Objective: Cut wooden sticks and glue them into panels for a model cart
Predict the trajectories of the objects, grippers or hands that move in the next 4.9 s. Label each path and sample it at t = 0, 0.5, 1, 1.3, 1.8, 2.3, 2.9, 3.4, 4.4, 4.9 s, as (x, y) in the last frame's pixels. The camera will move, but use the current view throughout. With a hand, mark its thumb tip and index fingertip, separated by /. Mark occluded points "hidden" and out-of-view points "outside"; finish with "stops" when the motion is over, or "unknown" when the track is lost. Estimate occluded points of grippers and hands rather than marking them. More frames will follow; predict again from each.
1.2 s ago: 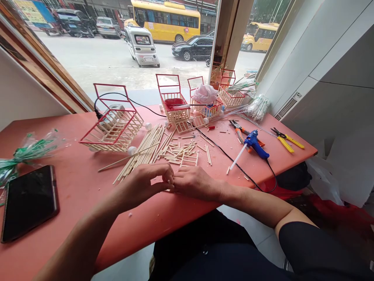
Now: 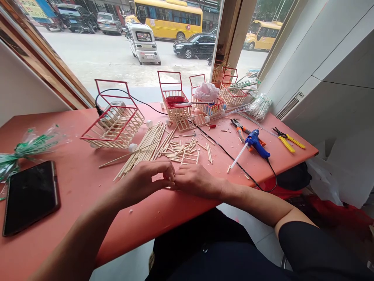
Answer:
ladder-shaped wooden stick panel: (189, 161) (188, 162) (189, 162) (189, 161) (189, 161) (189, 161) (189, 161) (189, 160) (187, 172) (187, 171)
left hand: (171, 178)/(168, 184) (170, 178)/(167, 184) (170, 177)/(167, 184) (170, 178)/(167, 184) (170, 178)/(167, 184) (171, 178)/(167, 184) (170, 178)/(167, 184) (172, 177)/(168, 182) (173, 185)/(172, 184) (174, 181)/(171, 182)
right hand: (166, 185)/(170, 182) (166, 184)/(173, 183) (168, 183)/(172, 182) (167, 184)/(171, 182) (167, 184)/(171, 183) (167, 184)/(172, 182) (167, 184)/(171, 182) (167, 186)/(173, 181) (195, 158)/(193, 162) (202, 156)/(199, 159)

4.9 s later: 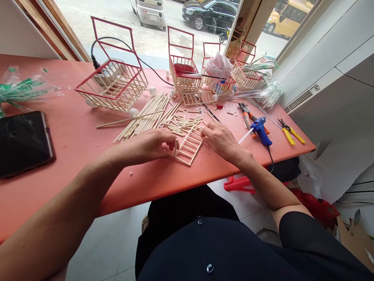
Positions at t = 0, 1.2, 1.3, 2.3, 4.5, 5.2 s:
ladder-shaped wooden stick panel: (189, 147) (192, 144) (191, 144) (190, 146) (189, 148) (199, 145)
left hand: (176, 153)/(173, 154) (170, 138)/(173, 141) (171, 137)/(173, 141) (164, 151)/(169, 160) (165, 150)/(169, 159) (168, 147)/(171, 154)
right hand: (205, 135)/(202, 139) (183, 136)/(183, 136) (180, 136)/(181, 137) (176, 135)/(181, 141) (177, 136)/(180, 141) (208, 120)/(201, 119)

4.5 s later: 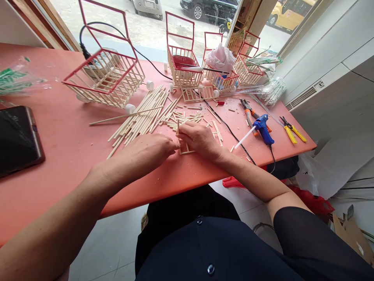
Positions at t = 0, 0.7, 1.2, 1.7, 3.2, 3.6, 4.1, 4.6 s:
ladder-shaped wooden stick panel: (189, 147) (199, 144) stops
blue hot glue gun: (261, 124) (261, 124) (261, 124) (261, 124) (261, 124) (260, 126) (271, 123) (270, 119)
short wooden stick: (218, 131) (217, 130) (216, 129) (218, 126) (199, 152) (183, 139) (180, 134) (171, 119)
left hand: (164, 149)/(168, 158) (167, 146)/(170, 153) (170, 143)/(168, 154) (171, 145)/(170, 153) (200, 151)/(195, 161) (194, 145)/(193, 150) (190, 140)/(190, 139) (180, 114)/(168, 118)
right hand: (176, 134)/(180, 140) (210, 117)/(202, 117) (223, 133)/(220, 134) (221, 130)/(219, 130) (193, 156)/(199, 158) (261, 134)/(266, 128) (267, 128)/(270, 124) (261, 127)/(247, 130)

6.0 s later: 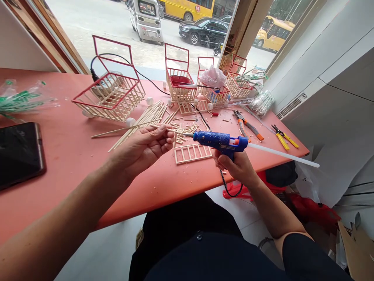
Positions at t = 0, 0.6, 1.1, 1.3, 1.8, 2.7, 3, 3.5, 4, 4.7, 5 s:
left hand: (172, 126)/(166, 131) (166, 129)/(170, 132) (166, 130)/(169, 131) (165, 130)/(168, 131) (167, 128)/(169, 130) (168, 129)/(169, 132) (172, 128)/(170, 132) (172, 130)/(171, 133) (169, 129)/(171, 131) (169, 131)/(172, 132) (165, 130)/(168, 131)
right hand: (215, 155)/(215, 160) (214, 156)/(218, 163) (215, 155)/(220, 162) (215, 156)/(220, 163) (214, 157)/(220, 165) (214, 158)/(220, 165) (213, 160)/(218, 165) (215, 157)/(218, 163) (215, 159)/(220, 165) stops

